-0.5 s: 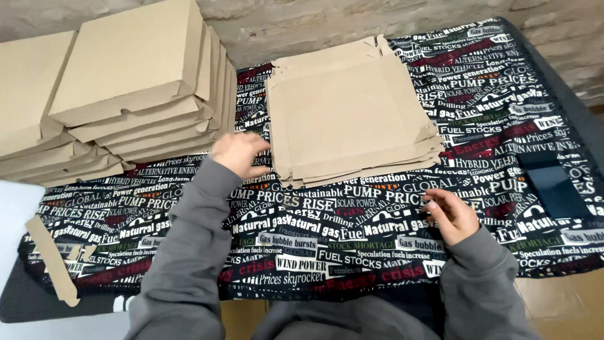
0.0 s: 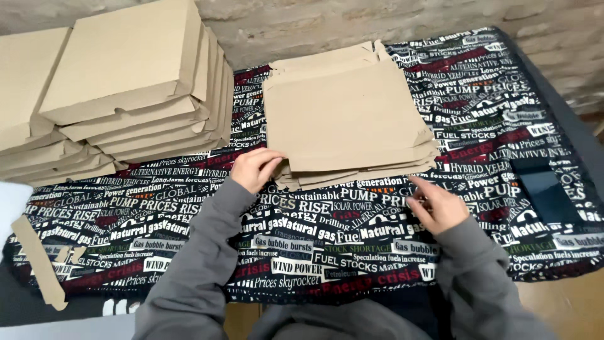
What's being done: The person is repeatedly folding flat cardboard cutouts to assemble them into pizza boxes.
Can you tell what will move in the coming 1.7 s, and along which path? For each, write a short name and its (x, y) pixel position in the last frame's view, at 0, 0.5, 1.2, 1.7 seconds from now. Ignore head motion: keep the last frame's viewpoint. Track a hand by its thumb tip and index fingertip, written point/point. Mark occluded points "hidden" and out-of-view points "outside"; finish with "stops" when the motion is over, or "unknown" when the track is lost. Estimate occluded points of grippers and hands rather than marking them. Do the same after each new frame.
flat brown cardboard cutout: (343, 117) (338, 110) (342, 120) (330, 123)
left hand: (279, 160)/(285, 158) (284, 177)/(283, 168) (304, 186)/(300, 174) (246, 163)/(243, 157)
right hand: (409, 197)/(411, 177) (365, 159)/(371, 154) (352, 168)/(358, 164) (395, 152)/(391, 136)

